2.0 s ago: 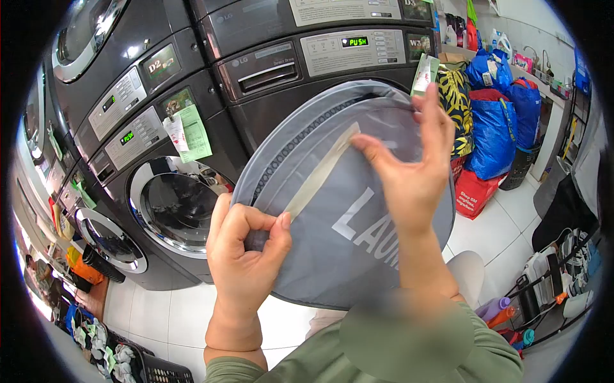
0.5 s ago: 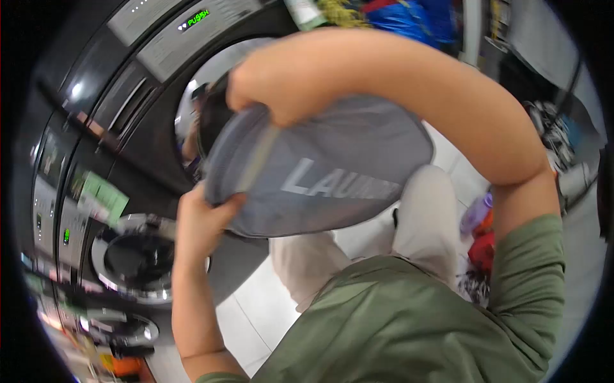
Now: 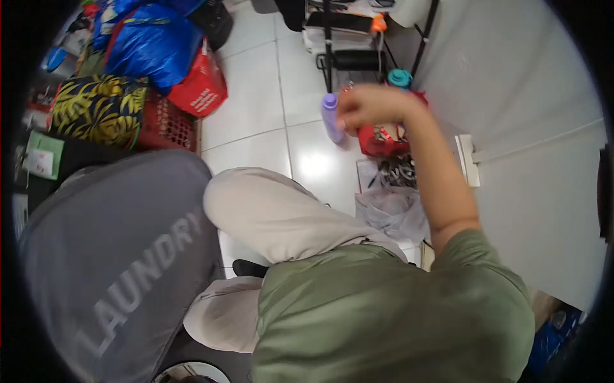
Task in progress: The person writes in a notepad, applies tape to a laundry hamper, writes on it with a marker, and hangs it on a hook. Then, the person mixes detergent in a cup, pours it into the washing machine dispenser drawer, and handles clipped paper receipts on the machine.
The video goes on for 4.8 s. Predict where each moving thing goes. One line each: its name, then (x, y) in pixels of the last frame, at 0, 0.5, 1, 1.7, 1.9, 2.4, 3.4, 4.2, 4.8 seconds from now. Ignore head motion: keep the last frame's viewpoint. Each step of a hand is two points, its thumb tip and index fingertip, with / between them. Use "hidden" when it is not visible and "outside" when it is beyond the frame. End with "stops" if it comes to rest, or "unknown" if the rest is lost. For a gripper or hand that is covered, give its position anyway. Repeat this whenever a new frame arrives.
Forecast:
grey collapsible laundry hamper: (125, 263) (213, 146) (249, 206) (198, 246) (193, 228) (196, 202) (182, 181) (207, 199) (194, 217)
black marker: hidden hidden hidden (159, 287) (163, 285) (154, 290) (126, 236) (133, 216) (140, 237)
strip of masking tape: (133, 311) (148, 280) (162, 257) (152, 257) (149, 257) (150, 259) (152, 262) (167, 249) (172, 255)
right hand: (340, 128)/(347, 125) (386, 208)/(383, 201) (407, 164)/(407, 154) (146, 296)/(155, 292) (163, 306)/(163, 300) (140, 281)/(127, 256) (112, 255)/(123, 245) (123, 226)/(128, 230) (145, 260)/(151, 249)

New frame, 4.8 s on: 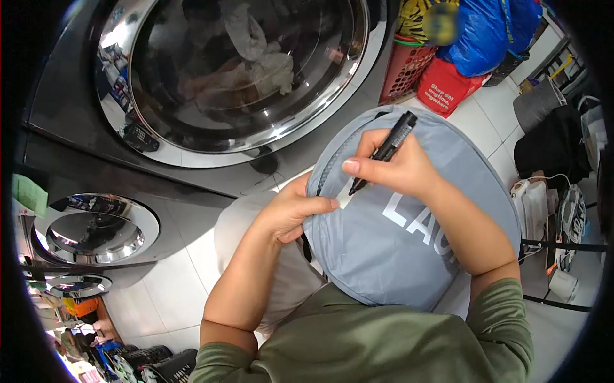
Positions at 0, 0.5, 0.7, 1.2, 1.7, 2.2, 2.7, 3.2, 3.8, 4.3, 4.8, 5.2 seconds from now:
grey collapsible laundry hamper: (413, 211) (403, 214) (403, 214) (403, 212) (405, 210) (405, 211) (408, 211) (409, 211) (412, 210) (422, 210) (430, 210) (430, 211)
black marker: (384, 151) (374, 165) (376, 165) (381, 160) (386, 157) (383, 156) (385, 152) (388, 147) (394, 143) (398, 136) (407, 130) (399, 134)
strip of masking tape: (347, 191) (346, 200) (346, 200) (348, 195) (350, 192) (351, 191) (353, 189) (353, 189) (355, 186) (358, 183) (364, 177) (363, 178)
right hand: (345, 167)/(365, 171) (337, 183)/(358, 186) (341, 182)/(361, 187) (346, 177)/(365, 181) (351, 170)/(370, 177) (349, 170)/(368, 177) (351, 164)/(372, 171) (354, 158)/(374, 167) (359, 155)/(380, 163) (367, 144)/(386, 155) (376, 136)/(393, 149) (370, 141)/(388, 152)

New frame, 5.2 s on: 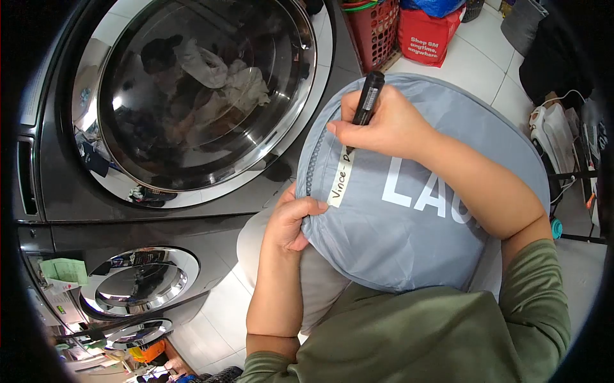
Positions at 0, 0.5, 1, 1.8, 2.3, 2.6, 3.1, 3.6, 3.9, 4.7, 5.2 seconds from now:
grey collapsible laundry hamper: (420, 187) (422, 187) (423, 190) (418, 206) (418, 206) (430, 201) (430, 86) (320, 257) (288, 210) (388, 180) (327, 184)
black marker: (365, 111) (369, 102) (373, 96) (351, 112) (346, 157) (481, 71) hidden hidden hidden hidden hidden
roll of masking tape: hidden hidden hidden hidden hidden hidden hidden (371, 239) (371, 239) (527, 285) (501, 278)
strip of masking tape: (343, 170) (344, 168) (345, 167) (326, 185) (326, 185) (336, 175) (96, 319) (205, 294) (237, 251) (277, 215) hidden
left hand: (322, 207)/(330, 177) (322, 206)/(330, 176) (323, 206)/(330, 176) (290, 179)/(262, 145) (302, 200)/(306, 188) (334, 122)/(329, 125) unknown
right hand: (335, 131)/(360, 134) (339, 121)/(363, 127) (341, 113)/(362, 121) (324, 106)/(334, 119) (304, 177)/(329, 176) (475, 18)/(451, 56) (509, 287)/(515, 279) (528, 240)/(533, 228) (387, 230)/(382, 216) (523, 301)/(526, 295) (499, 278)/(504, 277)

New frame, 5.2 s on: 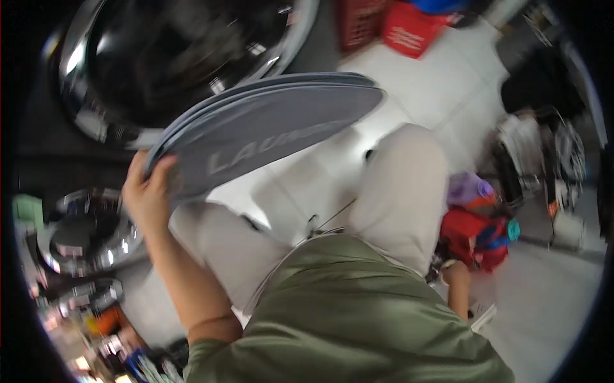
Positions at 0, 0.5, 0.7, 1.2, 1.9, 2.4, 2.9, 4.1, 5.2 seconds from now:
grey collapsible laundry hamper: (259, 129) (306, 93) (305, 67) (57, 163) (92, 251) (102, 237) (95, 213) (82, 354) (99, 345)
left hand: (167, 158)/(162, 153) (235, 149)/(231, 142) (216, 124)/(213, 115) (54, 173)/(55, 157) (72, 215)/(79, 201) (88, 198)/(92, 182) (78, 163)/(89, 145) (62, 315)/(60, 297) (95, 345)/(94, 334)
right hand: (447, 268)/(452, 268) (367, 92)/(368, 90) (381, 90)/(381, 96) outside unknown

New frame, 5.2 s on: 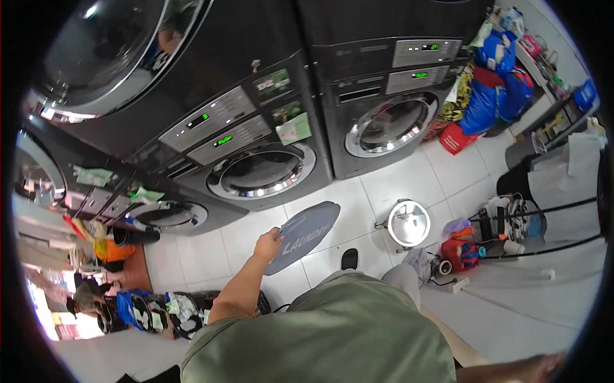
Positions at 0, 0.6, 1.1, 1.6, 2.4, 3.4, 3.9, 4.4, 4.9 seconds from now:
grey collapsible laundry hamper: (302, 235) (190, 290) (97, 304) (75, 298) (62, 282) (40, 236) (41, 239) (41, 233) (42, 227)
strip of masking tape: hidden (197, 334) (123, 330) (96, 315) (76, 292) (45, 242) (45, 241) (45, 236) (46, 230)
folded white and orange bag: hidden hidden hidden hidden (51, 225) (55, 200) (59, 198) (58, 197) (58, 177)
folded bright blue shopping bag: hidden hidden hidden (63, 191) (63, 191) (67, 195) (66, 189) (68, 194) (70, 179)
left hand: (283, 238)/(279, 232) (172, 328)/(172, 324) (117, 337)/(116, 335) (94, 326)/(94, 327) (75, 302)/(74, 302) (42, 250)/(40, 252) (42, 248)/(39, 250) (42, 242)/(39, 243) (41, 236)/(39, 237)

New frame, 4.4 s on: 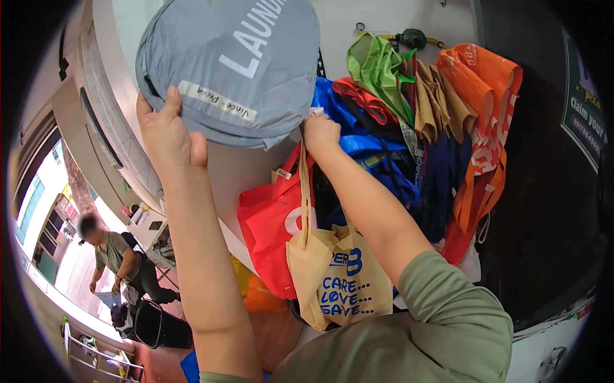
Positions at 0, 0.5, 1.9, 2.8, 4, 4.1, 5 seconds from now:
grey collapsible laundry hamper: (230, 62) (252, 61) (308, 90) hidden hidden hidden hidden
strip of masking tape: (218, 101) (236, 95) hidden hidden hidden hidden hidden
folded white and orange bag: (317, 115) (375, 92) (337, 108) hidden hidden hidden hidden
folded bright blue shopping bag: (365, 144) (395, 131) (378, 133) hidden hidden hidden hidden
left hand: (177, 86)/(158, 73) (201, 74)/(179, 64) (246, 193)/(231, 181) unknown
right hand: (304, 131)/(317, 121) (403, 96)/(405, 97) (414, 308)/(414, 299) unknown

